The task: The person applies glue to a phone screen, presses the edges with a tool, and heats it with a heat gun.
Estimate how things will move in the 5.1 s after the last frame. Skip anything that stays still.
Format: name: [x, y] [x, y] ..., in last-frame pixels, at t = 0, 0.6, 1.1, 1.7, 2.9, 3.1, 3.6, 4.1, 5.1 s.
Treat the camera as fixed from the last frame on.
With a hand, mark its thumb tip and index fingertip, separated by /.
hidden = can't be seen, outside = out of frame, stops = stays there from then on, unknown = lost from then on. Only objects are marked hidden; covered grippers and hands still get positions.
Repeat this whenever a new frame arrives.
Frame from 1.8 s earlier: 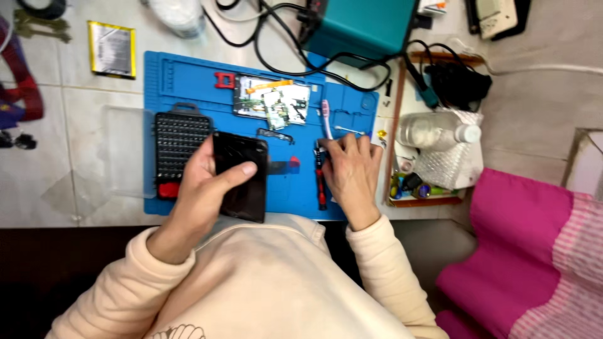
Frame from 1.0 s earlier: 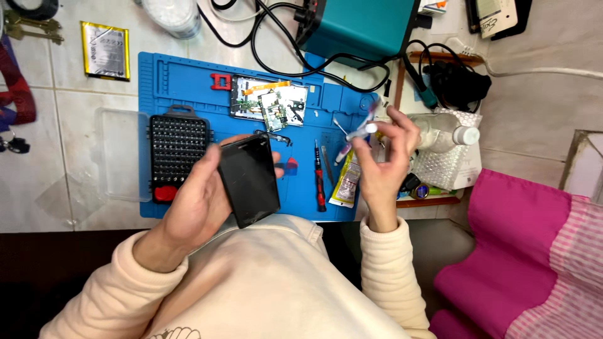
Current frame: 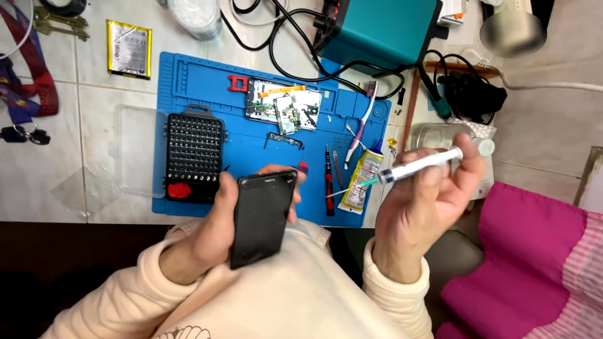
cracked black phone screen: [262, 218] [273, 234] [272, 231] [272, 230] [273, 228] [274, 228] [269, 188] [265, 180] [286, 201]
syringe with green needle hub: [415, 167] [386, 188] [379, 192] [371, 190] [372, 182] [375, 181] [406, 158] [338, 168] [368, 134]
left hand: [221, 172]/[299, 180] [232, 209]/[316, 206] [232, 211]/[320, 207] [233, 210]/[318, 205] [238, 193]/[318, 197] [236, 193]/[318, 198] [223, 160]/[284, 140] [212, 197]/[260, 134] [272, 220]/[294, 188]
right hand: [432, 167]/[460, 143] [405, 195]/[440, 163] [397, 194]/[430, 166] [392, 195]/[423, 163] [394, 186]/[425, 161] [396, 182]/[427, 163] [415, 171]/[425, 179] [325, 180]/[317, 189] [346, 152]/[335, 167]

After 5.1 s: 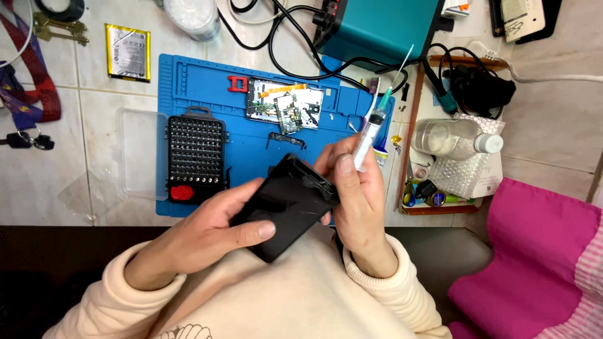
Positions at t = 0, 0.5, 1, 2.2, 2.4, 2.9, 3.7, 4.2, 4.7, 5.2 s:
cracked black phone screen: [285, 207] [286, 207] [273, 237] [278, 262] [265, 249] [264, 248] [256, 242] [255, 234] [253, 217] [260, 205]
syringe with green needle hub: [368, 137] [376, 142] [425, 150] [424, 173] [453, 194] [416, 236] [409, 231] [404, 225] [390, 195] [388, 180]
left hand: [272, 226]/[295, 193] [251, 182]/[323, 196] [236, 214]/[320, 208] [207, 259]/[317, 239] [211, 236]/[308, 234] [213, 233]/[306, 234] [208, 231]/[300, 225] [209, 218]/[298, 221] [213, 184]/[289, 196] [229, 166]/[294, 183]
right hand: [345, 158]/[335, 172] [349, 157]/[338, 163] [390, 171]/[389, 171] [430, 187]/[432, 170] [455, 207]/[470, 191] [428, 245]/[447, 233] [418, 238]/[441, 231] [412, 229]/[436, 224] [399, 198]/[405, 190] [392, 180]/[402, 177]

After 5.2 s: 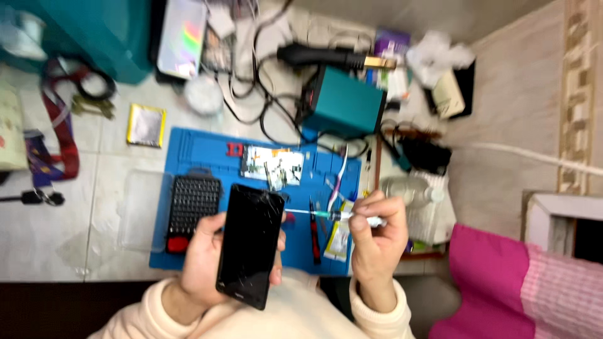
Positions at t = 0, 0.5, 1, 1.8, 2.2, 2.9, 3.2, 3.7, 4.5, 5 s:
cracked black phone screen: [251, 246] [247, 253] [247, 253] [248, 247] [246, 245] [242, 239] [241, 235] [231, 223] [207, 201] [217, 215]
syringe with green needle hub: [354, 218] [353, 220] [350, 220] [346, 224] [344, 227] [339, 238] [332, 241] [321, 248] [324, 223] [277, 227]
left hand: [225, 213]/[280, 226] [223, 217]/[282, 222] [225, 216]/[282, 224] [225, 212]/[273, 216] [223, 211]/[267, 214] [219, 206]/[261, 215] [216, 203]/[258, 205] [206, 193]/[248, 200] [168, 183]/[219, 177] [153, 191]/[237, 186]
right hand: [356, 217]/[365, 216] [353, 220]/[360, 217] [348, 219]/[357, 216] [343, 221]/[352, 221] [340, 226]/[350, 224] [333, 236]/[343, 234] [329, 239]/[338, 237] [320, 248]/[330, 246] [320, 221]/[325, 218] [286, 216]/[289, 215]

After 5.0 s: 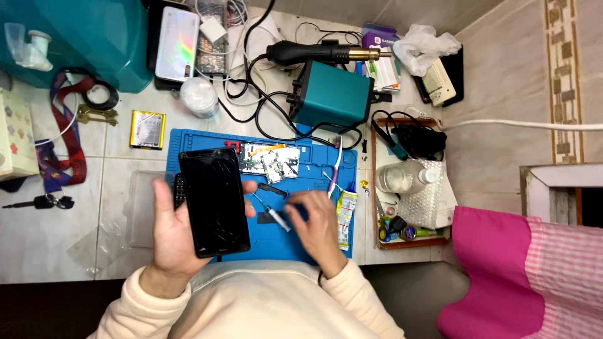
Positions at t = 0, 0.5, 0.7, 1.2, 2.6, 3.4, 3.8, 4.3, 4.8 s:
cracked black phone screen: [215, 202] [234, 218] [235, 221] [246, 249] [250, 249] [252, 250] [253, 251] [253, 249] [243, 243]
thin dark metal pry card: [272, 218] [287, 218] [294, 218] [313, 219] [310, 227] [309, 232] [311, 233] [310, 232] [323, 221]
left hand: [155, 182]/[233, 174] [199, 192]/[254, 165] [185, 187]/[258, 171] [203, 235]/[281, 218] [206, 238]/[283, 225] [210, 232]/[283, 223] [211, 234]/[284, 224] [209, 237]/[282, 224] [198, 226]/[279, 225]
right hand: [286, 208]/[289, 207] [276, 221]/[286, 214] [277, 215]/[290, 221] [309, 223]/[308, 214] [295, 230]/[302, 222] [293, 231]/[301, 224] [295, 231]/[303, 226] [290, 228]/[300, 224] [320, 225]/[315, 216]

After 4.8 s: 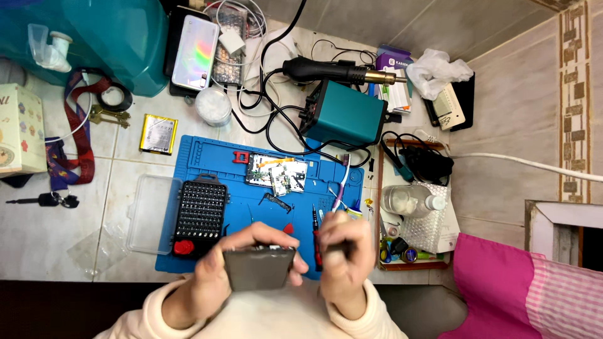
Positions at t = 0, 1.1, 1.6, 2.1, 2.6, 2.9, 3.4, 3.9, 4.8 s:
cracked black phone screen: [257, 267] [287, 232] [272, 237] [256, 283] [258, 286] [258, 288] [266, 283] [269, 279] [270, 232]
thin dark metal pry card: [337, 250] hidden hidden [327, 296] [321, 297] [319, 300] hidden hidden [315, 284]
left hand: [216, 250]/[292, 248] [243, 255]/[272, 196] [254, 277]/[261, 192] [208, 282]/[287, 215] [205, 284]/[296, 224] [209, 276]/[298, 226] [217, 287]/[291, 219] [242, 304]/[287, 221] [280, 253]/[268, 196]
right hand: [335, 255]/[327, 242] [298, 246]/[305, 247] [269, 293]/[280, 259] [317, 300]/[319, 280] [296, 301]/[310, 293] [294, 302]/[310, 300] [293, 281]/[312, 285] [288, 274]/[308, 277] [285, 263]/[287, 257]

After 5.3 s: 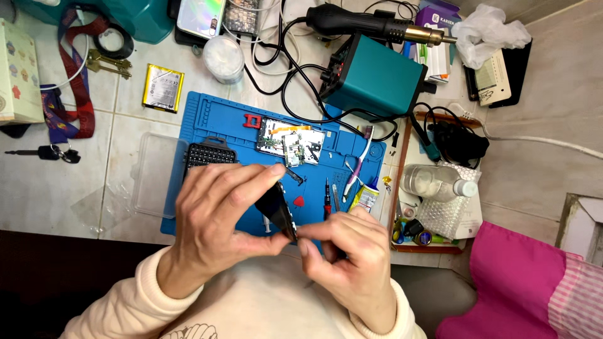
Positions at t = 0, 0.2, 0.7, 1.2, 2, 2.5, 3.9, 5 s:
cracked black phone screen: [277, 209] [278, 206] [278, 202] [248, 190] [260, 194] [297, 195] [331, 229] [308, 229]
thin dark metal pry card: [322, 266] [318, 263] [327, 247] [329, 221] [330, 194] stops
left hand: [294, 221]/[277, 169] [295, 217]/[279, 167] [294, 220]/[275, 163] [249, 187]/[248, 145] [260, 186]/[248, 146] [284, 216]/[257, 157] [296, 202]/[296, 195] [272, 205]/[278, 197]
right hand: [301, 235]/[301, 238] [302, 232]/[301, 235] [299, 231]/[299, 230] [306, 209]/[316, 201] [355, 198]/[343, 195] [309, 217]/[308, 213] [330, 258]/[332, 249] [314, 256]/[314, 243]

